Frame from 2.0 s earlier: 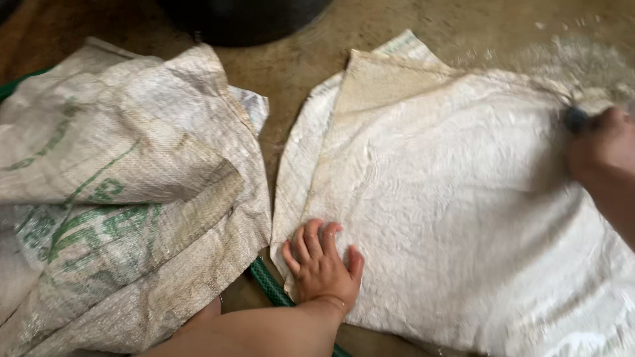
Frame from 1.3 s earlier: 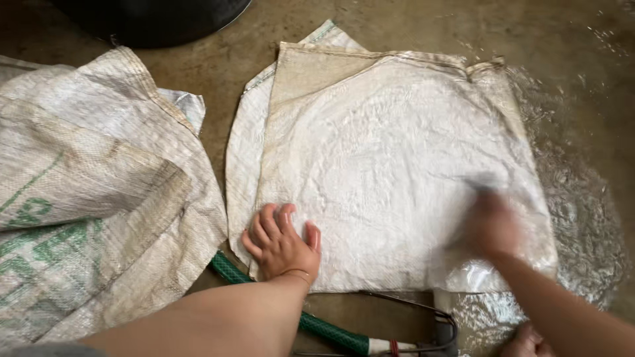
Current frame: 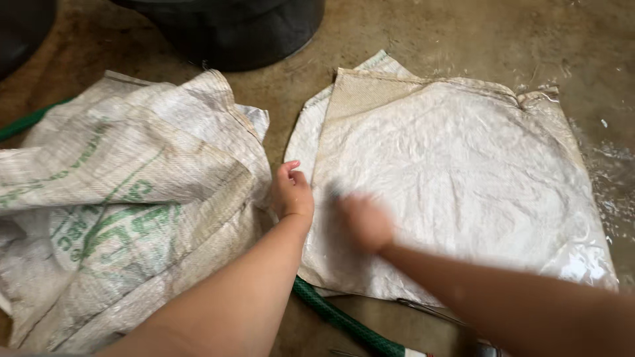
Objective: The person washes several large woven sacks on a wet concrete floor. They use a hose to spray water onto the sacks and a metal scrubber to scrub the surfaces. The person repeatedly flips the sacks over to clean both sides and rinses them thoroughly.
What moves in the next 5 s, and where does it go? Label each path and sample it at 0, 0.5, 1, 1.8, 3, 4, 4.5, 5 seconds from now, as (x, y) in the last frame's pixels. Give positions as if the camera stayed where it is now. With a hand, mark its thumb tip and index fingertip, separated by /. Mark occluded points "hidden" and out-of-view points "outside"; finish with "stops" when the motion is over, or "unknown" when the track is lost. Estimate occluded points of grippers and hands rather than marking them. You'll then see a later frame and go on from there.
metal wire scrubber: (334, 195) (413, 109) (352, 67) (483, 154) (615, 304) outside stops
green hose with pipe nozzle: (409, 352) (409, 352) (409, 352) (409, 352) (409, 352) outside outside outside
white woven sack with brown-stained corners: (451, 193) (437, 188) (423, 178) (434, 169) (445, 203) (447, 229) (532, 265) (592, 277)
left hand: (298, 171)/(297, 164) (334, 186)/(322, 161) (337, 187)/(325, 161) (334, 184)/(322, 159) (321, 242)/(311, 198) (322, 265)/(327, 232) (365, 249)/(380, 229) (467, 218)/(438, 204)
right hand: (348, 219)/(347, 217) (413, 121)/(418, 110) (358, 85)/(365, 67) (489, 161)/(497, 169) (577, 293)/(596, 298) (452, 348)/(460, 341) outside outside

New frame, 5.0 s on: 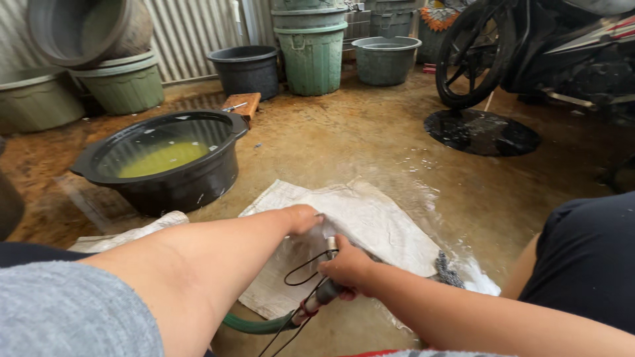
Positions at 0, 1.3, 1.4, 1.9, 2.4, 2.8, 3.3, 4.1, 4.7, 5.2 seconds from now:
green hose with pipe nozzle: (313, 302) (341, 320) (341, 326) (355, 337) (354, 335) (352, 337) (348, 306) (350, 315) (354, 315) (358, 331)
white woven sack with brown-stained corners: (362, 218) outside (38, 251) (137, 256) stops
white woven sack with green stitching: (278, 283) (278, 283) (278, 283) (278, 283) (304, 214) (311, 197) (330, 191) (319, 225) (317, 215) (313, 226)
left hand: (323, 218)/(317, 222) outside (31, 229)/outside (294, 311)/(292, 295) (310, 297)/(311, 287) (316, 258)/(312, 229) (312, 190)/(315, 189) (289, 275)/(283, 279) (274, 237)/(283, 239) (271, 292)/(260, 284)
right hand: (319, 267)/(332, 239) (352, 296)/(354, 275) (357, 304)/(359, 282) (366, 320)/(370, 303) (368, 318)/(370, 297) (365, 314)/(369, 292) (357, 278)/(356, 256) (359, 290)/(364, 266) (360, 285)/(362, 268) (367, 298)/(372, 284)

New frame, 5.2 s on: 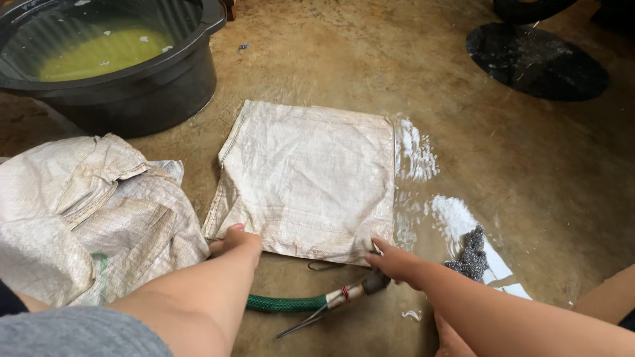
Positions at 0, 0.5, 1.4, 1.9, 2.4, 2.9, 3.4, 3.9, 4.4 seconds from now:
metal wire scrubber: (471, 256) (468, 249) (342, 162) (367, 140) (260, 135) (270, 112) (249, 133) (290, 199) (351, 183)
green hose with pipe nozzle: (352, 292) (216, 257) stops
white woven sack with green stitching: (310, 180) (316, 174) (305, 161) (308, 162) (306, 166) (301, 159) (290, 155) (293, 149) (297, 149)
left hand: (252, 241)/(239, 229) (268, 237)/(237, 217) (259, 221)/(227, 212) (258, 224)/(231, 217) (257, 224)/(227, 215) stops
right hand: (368, 258)/(374, 238) (460, 244)/(480, 231) (356, 164)/(361, 159) (361, 151)/(371, 140) (269, 140)/(271, 136) (273, 123)/(277, 119) (255, 137)/(261, 141) (301, 205)/(295, 202) (367, 185)/(367, 178)

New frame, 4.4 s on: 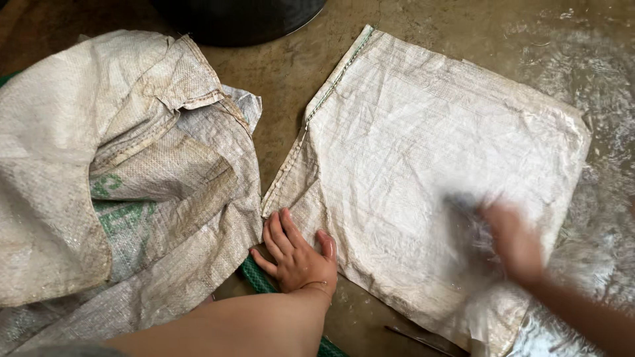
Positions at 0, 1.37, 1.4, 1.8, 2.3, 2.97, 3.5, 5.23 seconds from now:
metal wire scrubber: (463, 204) (505, 332) (476, 330) outside outside stops
green hose with pipe nozzle: (258, 278) (258, 278) (258, 278) outside outside outside outside outside
white woven sack with green stitching: (437, 178) (459, 332) (459, 332) (459, 332) (459, 332) (459, 332) (495, 304) outside
left hand: (319, 233)/(281, 210) (294, 296)/(283, 282) (293, 306)/(287, 296) outside outside/(208, 334) (355, 356)/(362, 318) outside/(447, 338) unknown
right hand: (489, 217)/(490, 204) (508, 345)/(503, 341) (475, 340)/(471, 335) outside outside outside outside outside

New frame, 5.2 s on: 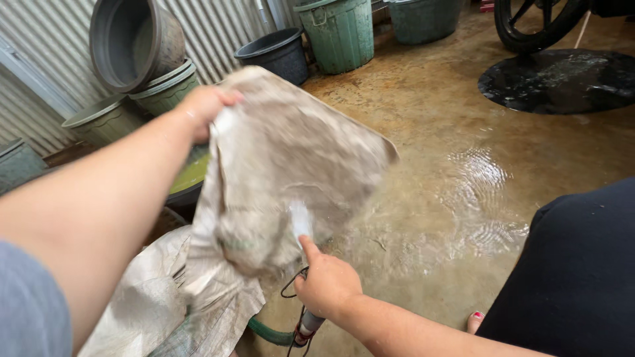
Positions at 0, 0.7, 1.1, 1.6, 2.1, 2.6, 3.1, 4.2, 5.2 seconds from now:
green hose with pipe nozzle: (307, 330) (297, 343) (299, 336) (302, 341) (311, 341) (317, 344) (325, 332) (308, 348) (309, 340)
white woven sack with brown-stained corners: (139, 297) (139, 297) (107, 271) (93, 282) (303, 195) (311, 197) (325, 181) (344, 212) (344, 212)
white woven sack with green stitching: (288, 169) (325, 208) (368, 160) stops
woven sack with green lettering: (203, 312) (203, 312) (203, 312) (203, 312) (203, 312) (203, 312) (203, 312) (151, 291) (255, 172)
left hand: (240, 95)/(248, 97) (323, 247)/(324, 243) (159, 306)/(130, 286) (94, 311)/(76, 309) (296, 140)/(299, 141) (312, 264)/(321, 237) (339, 227)/(339, 216) (232, 312)/(225, 303) (301, 160)/(300, 149)
right hand: (303, 281)/(305, 237) (302, 286)/(317, 249) (300, 280)/(314, 245) (298, 285)/(308, 248) (306, 287)/(317, 247) (323, 289)/(336, 259) (324, 279)/(335, 252) (300, 294)/(307, 256) (299, 286)/(308, 251)

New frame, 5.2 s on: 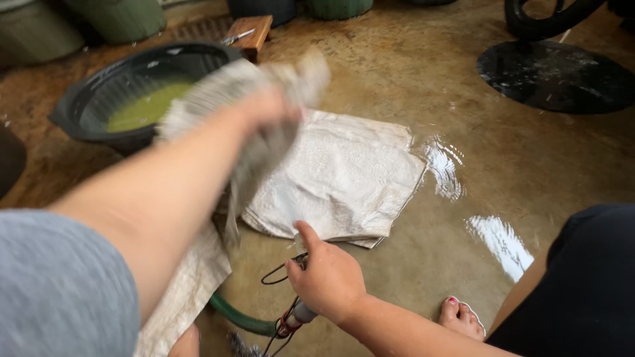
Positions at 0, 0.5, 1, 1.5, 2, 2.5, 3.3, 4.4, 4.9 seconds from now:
green hose with pipe nozzle: (292, 320) (298, 318) (305, 309) (298, 315) (293, 321) (300, 317) (299, 330) (239, 306) (298, 320)
woven sack with green lettering: (243, 124) (290, 166) (291, 7) (323, 173) stops
large plain white woven sack: (189, 283) (189, 283) (189, 283) (189, 283) (71, 277) (32, 287) (242, 234) (286, 163) (271, 182)
left hand: (296, 118)/(293, 104) (293, 144)/(292, 153) outside (271, 265)/(271, 258) (174, 340)/(139, 320) (138, 316)/(129, 320) (268, 163)/(269, 159) (237, 271)/(240, 268) (308, 212)/(306, 214)
right hand: (290, 266)/(300, 226) (301, 262)/(312, 225) (307, 256)/(320, 219) (310, 257)/(329, 229) (308, 260)/(330, 240) (316, 263)/(340, 246) (314, 272)/(338, 253) (295, 286)/(309, 249) (302, 265)/(315, 232)

